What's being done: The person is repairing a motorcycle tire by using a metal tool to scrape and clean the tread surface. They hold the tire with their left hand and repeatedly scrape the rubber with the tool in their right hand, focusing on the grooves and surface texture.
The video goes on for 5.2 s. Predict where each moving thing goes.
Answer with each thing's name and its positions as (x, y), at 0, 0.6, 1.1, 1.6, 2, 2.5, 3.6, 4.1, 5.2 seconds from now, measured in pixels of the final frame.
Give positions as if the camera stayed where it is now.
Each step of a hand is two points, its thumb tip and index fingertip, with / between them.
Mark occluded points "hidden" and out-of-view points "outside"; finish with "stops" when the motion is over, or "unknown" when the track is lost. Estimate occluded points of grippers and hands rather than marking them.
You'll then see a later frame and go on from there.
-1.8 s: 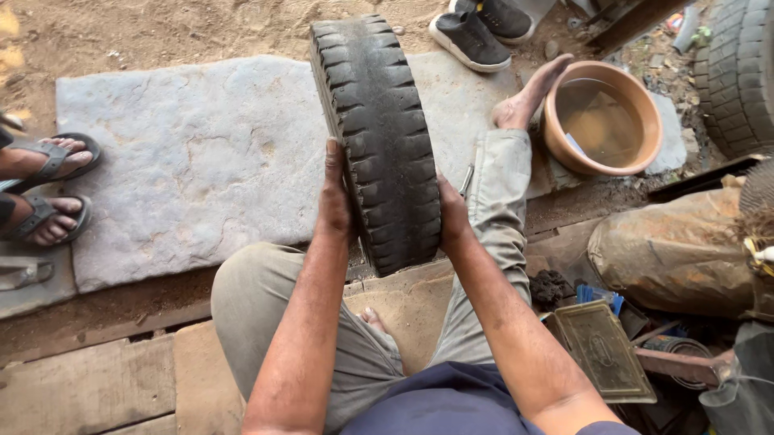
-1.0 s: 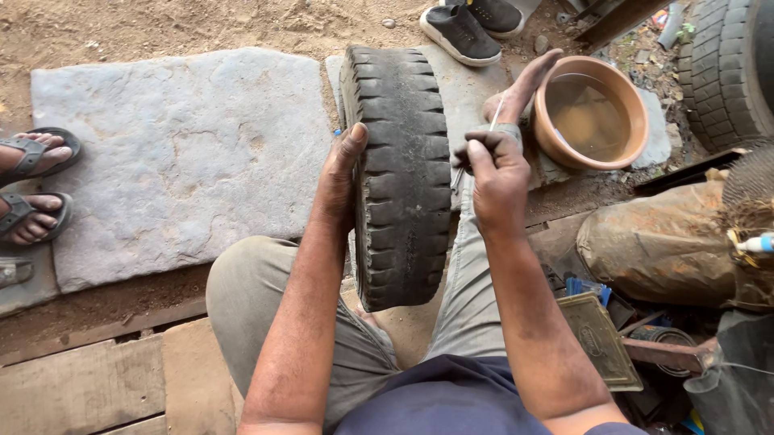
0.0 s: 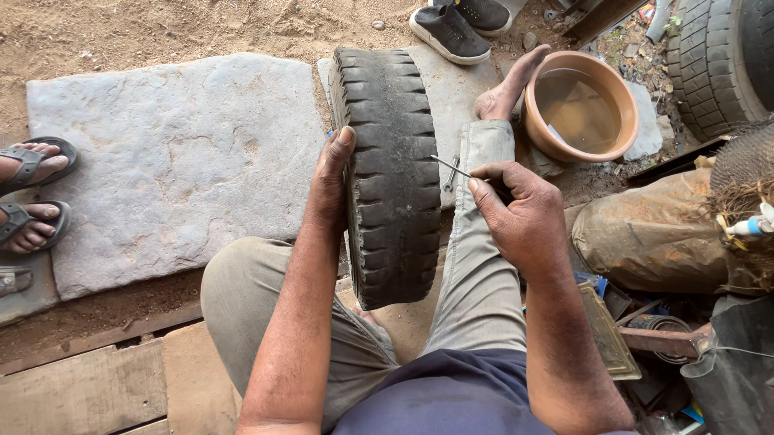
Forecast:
thin metal pick tool with bent handle: (469, 176) (470, 212) (470, 205) (451, 183) (431, 177) (426, 161) (440, 196) (442, 196) (434, 219)
right hand: (472, 184)/(473, 175) (474, 215)/(471, 207) (471, 208)/(469, 199) (449, 185)/(449, 173) (435, 181)/(446, 182) (433, 153)/(431, 148) (443, 209)/(437, 195) (442, 206)/(439, 197) (438, 227)/(430, 211)

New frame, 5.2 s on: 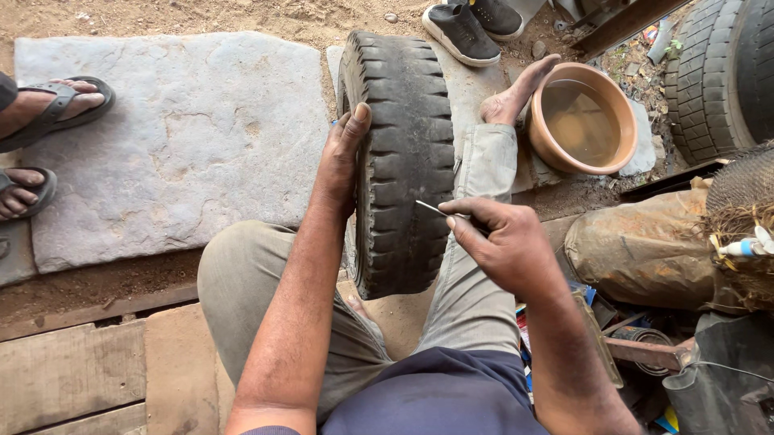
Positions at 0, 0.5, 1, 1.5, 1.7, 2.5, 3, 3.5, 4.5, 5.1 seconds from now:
small worn black tire: (399, 163) (400, 149) (404, 148) (401, 144) (397, 145) (398, 140) stops
thin metal pick tool with bent handle: (449, 215) (442, 200) (434, 200) (431, 198) (435, 203) (429, 221) (429, 226) (425, 231) (421, 191) (413, 179)
left hand: (361, 108)/(375, 106) (380, 130)/(375, 115) (386, 131)/(387, 117) (382, 125)/(381, 113) (378, 119)/(381, 107) (378, 110)/(378, 105) (374, 106)/(379, 104) (371, 101)/(373, 99) (372, 109)/(380, 107) (379, 108)/(384, 103)
right hand: (452, 223)/(445, 207) (444, 209)/(438, 189) (437, 214)/(431, 197) (437, 217)/(432, 197) (437, 214)/(431, 194) (432, 235)/(424, 217) (432, 239)/(425, 220) (430, 246)/(423, 229) (424, 201)/(416, 183) (415, 190)/(413, 180)

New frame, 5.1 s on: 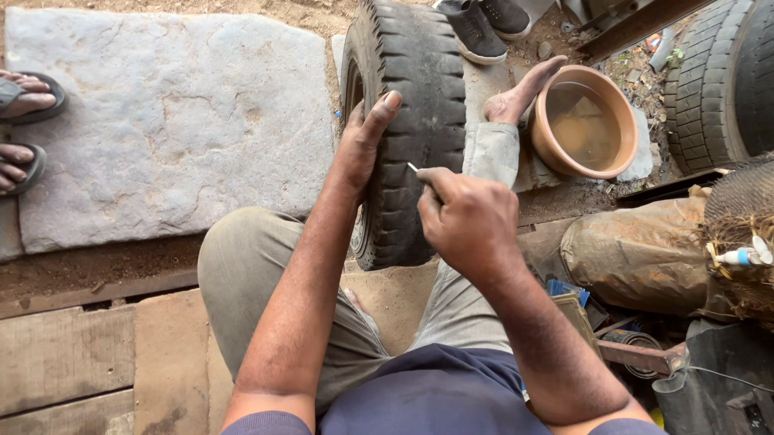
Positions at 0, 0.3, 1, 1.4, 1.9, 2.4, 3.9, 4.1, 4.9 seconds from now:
small worn black tire: (405, 130) (404, 130) (405, 131) (404, 141) (415, 167) (415, 151) (412, 159) stops
thin metal pick tool with bent handle: (423, 175) (429, 180) (485, 179) (485, 169) (484, 157) (484, 143) (461, 162) (459, 158) (451, 146)
left hand: (391, 100)/(394, 95) (388, 95)/(392, 91) (380, 91)/(393, 101) (353, 115)/(380, 127) (352, 109)/(396, 119) (391, 121)/(364, 113) (377, 114)/(406, 119) (375, 113)/(407, 119) (370, 111)/(404, 115)
right hand: (425, 187)/(422, 175) (431, 187)/(425, 171) (472, 187)/(465, 178) (443, 202)/(424, 204) (478, 164)/(440, 159) (478, 155)/(467, 143) (463, 167)/(453, 150) (462, 162)/(452, 145) (458, 152)/(450, 143)

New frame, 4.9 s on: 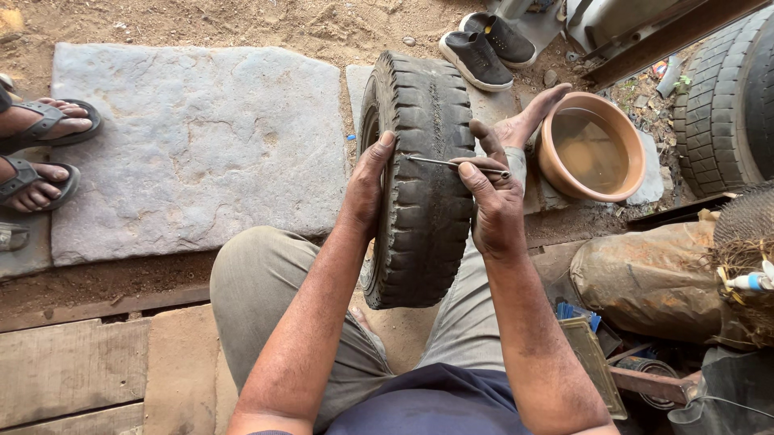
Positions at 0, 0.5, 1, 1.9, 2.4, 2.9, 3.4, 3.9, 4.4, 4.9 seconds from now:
small worn black tire: (418, 179) (417, 184) (420, 181) (420, 174) (417, 161) stops
thin metal pick tool with bent handle: (458, 166) (451, 170) (457, 158) (474, 242) (486, 204) (495, 190) (500, 181) (453, 182) (462, 178) (500, 187)
left hand: (382, 133)/(414, 137) (383, 138)/(414, 142) (383, 134)/(416, 137) (380, 125)/(417, 132) (400, 147)/(389, 130) (404, 157)/(391, 134) (406, 156)/(386, 133) (408, 156)/(399, 133) (406, 149)/(382, 136) (406, 150)/(396, 128)
right hand: (465, 171)/(457, 163) (451, 174)/(446, 174) (459, 162)/(452, 159) (474, 240)/(471, 236) (480, 209)/(484, 195) (489, 191)/(494, 177) (500, 183)/(494, 170) (459, 170)/(462, 156) (458, 182)/(465, 166) (501, 184)/(501, 173)

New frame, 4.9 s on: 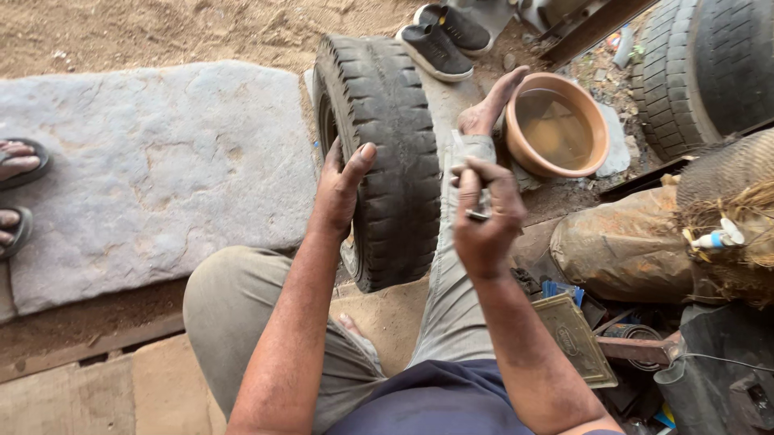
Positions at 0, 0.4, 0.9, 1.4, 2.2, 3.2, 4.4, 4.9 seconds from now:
small worn black tire: (380, 161) (379, 158) (378, 151) (374, 147) (378, 147) (375, 141) (391, 163) (382, 166)
thin metal pick tool with bent handle: (464, 176) (467, 208) (463, 222) (467, 219) (440, 223) (457, 238) (486, 234) (496, 196)
left hand: (367, 149)/(359, 127) (363, 145)/(350, 131) (359, 146)/(340, 132) (370, 152)/(347, 134) (378, 155)/(350, 133) (360, 130)/(349, 123) (382, 138)/(369, 137) (375, 140)/(366, 132)
right hand: (466, 174)/(464, 163) (466, 208)/(460, 197) (462, 220)/(450, 214) (466, 218)/(454, 201) (441, 218)/(433, 211) (458, 233)/(443, 231) (468, 212)/(463, 199) (491, 207)/(485, 179)

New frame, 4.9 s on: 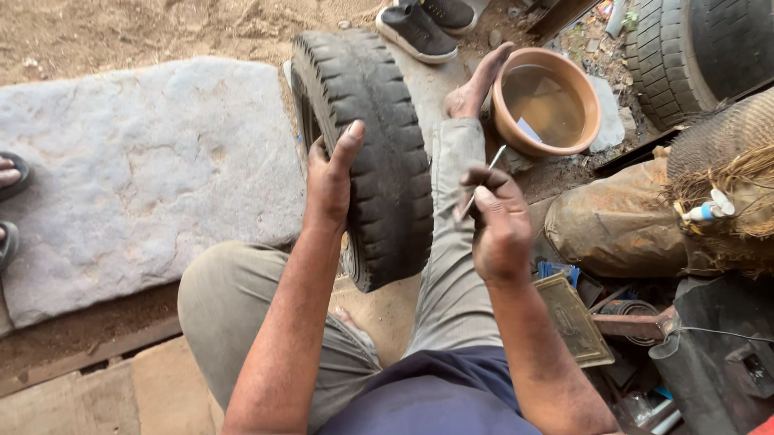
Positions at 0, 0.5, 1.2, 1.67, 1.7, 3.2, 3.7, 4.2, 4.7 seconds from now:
small worn black tire: (365, 158) (369, 158) (367, 159) (364, 159) (365, 157) (350, 145) (356, 148) (358, 149) (367, 155)
thin metal pick tool with bent handle: (483, 181) (458, 198) (447, 200) (445, 193) (446, 189) (427, 162) (437, 136) hidden hidden
left hand: (355, 132)/(347, 125) (357, 135)/(339, 124) (356, 140)/(335, 130) (356, 135)/(333, 123) (355, 134)/(332, 122) (358, 129)/(327, 117) (364, 130)/(316, 127) (356, 132)/(327, 120) (364, 141)/(336, 118)
right hand: (477, 193)/(470, 165) (449, 200)/(447, 179) (444, 207)/(439, 188) (444, 201)/(436, 184) (445, 198)/(437, 182) (425, 166)/(427, 155) (444, 129)/(433, 121) (403, 129)/(401, 120) (426, 146)/(426, 139)

